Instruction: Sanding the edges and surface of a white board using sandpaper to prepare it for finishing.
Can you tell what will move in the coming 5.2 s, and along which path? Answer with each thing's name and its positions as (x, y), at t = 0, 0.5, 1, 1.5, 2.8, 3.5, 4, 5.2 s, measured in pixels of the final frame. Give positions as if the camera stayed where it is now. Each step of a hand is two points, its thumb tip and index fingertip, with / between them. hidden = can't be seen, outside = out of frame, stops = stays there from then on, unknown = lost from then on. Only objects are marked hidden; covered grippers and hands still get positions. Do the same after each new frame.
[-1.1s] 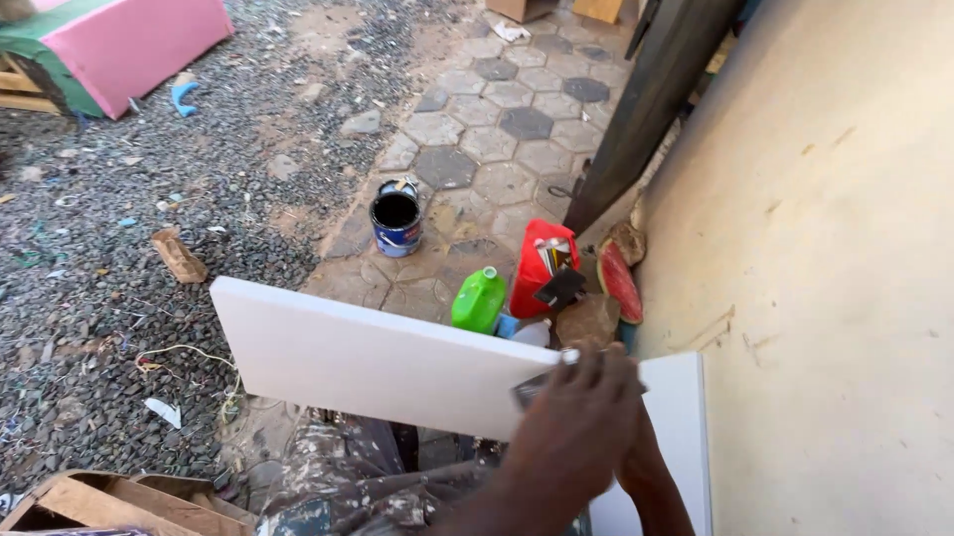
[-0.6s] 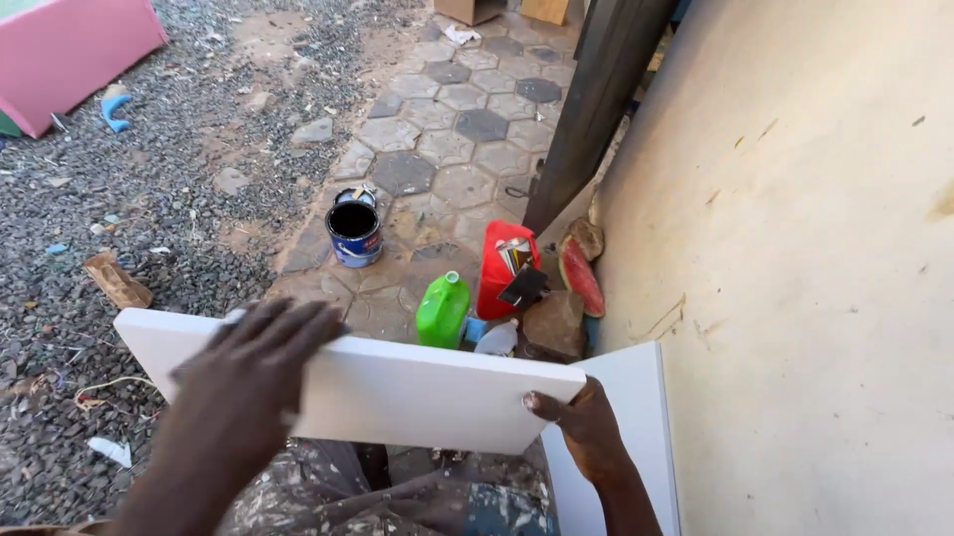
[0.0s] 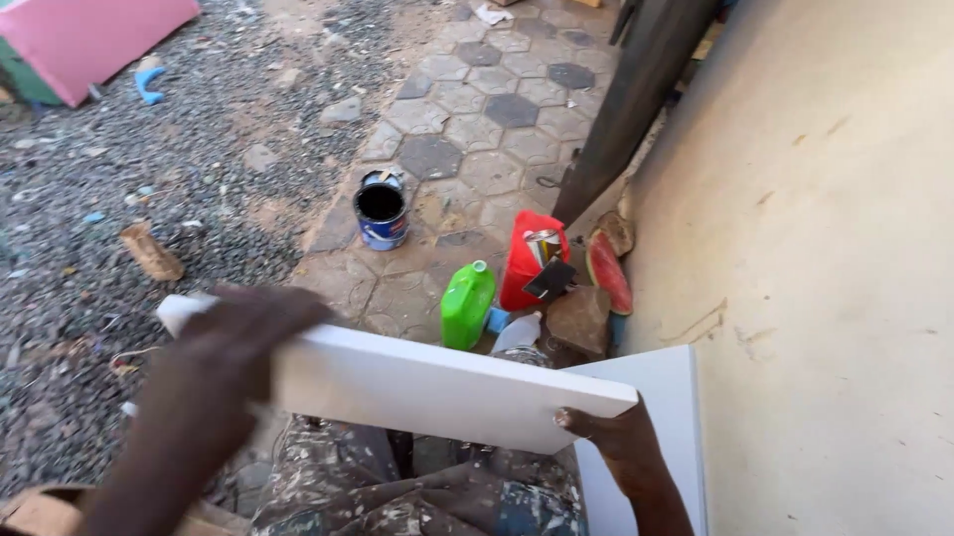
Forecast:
white board with metal hinges: (400, 384) (389, 379) (409, 334) (462, 272) (473, 360) (403, 350) (424, 359) (414, 362)
dark grey sandpaper piece: hidden (633, 501) (223, 359) (520, 26) (424, 329) (506, 337) (391, 325) (414, 336)
left hand: (267, 383)/(337, 317) (531, 477)/(550, 426) (266, 392)/(206, 360) (468, 152)/(457, 55) (422, 386)/(424, 315) (482, 387)/(479, 324) (405, 369)/(391, 332) (412, 405)/(410, 332)
right hand: (554, 418)/(565, 381) (549, 413)/(558, 380) (558, 300)/(550, 304) (555, 292)/(549, 273) (673, 333)/(647, 324) (626, 341)/(593, 333) (590, 332)/(583, 357) (574, 348)/(566, 365)

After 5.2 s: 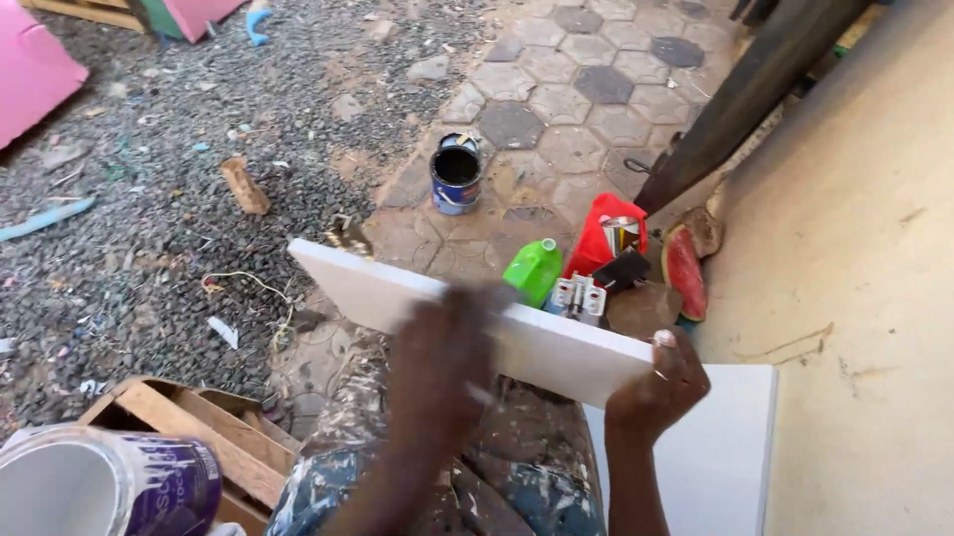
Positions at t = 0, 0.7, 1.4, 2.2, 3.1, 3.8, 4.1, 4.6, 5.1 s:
white board with metal hinges: (484, 328) (462, 320) (455, 344) (462, 333) (450, 318) (447, 351) (463, 339) (457, 340) (469, 412)
dark grey sandpaper piece: (492, 301) (538, 316) (389, 297) (414, 291) (279, 329) (264, 320) (288, 306) (251, 347) hidden
left hand: (479, 369)/(490, 296) (525, 415)/(545, 325) (388, 348)/(389, 296) (402, 349)/(415, 280) (300, 373)/(280, 327) (311, 361)/(286, 295) (329, 339)/(318, 303) (282, 353)/(237, 307) (240, 371)/(275, 390)
right hand: (660, 343)/(646, 360) (661, 345)/(633, 352) (659, 340)/(665, 338) (495, 338)/(512, 306) (453, 352)/(458, 274) (336, 259)/(386, 260) (465, 277)/(478, 275) (462, 317)/(477, 298) (519, 528)/(518, 457)

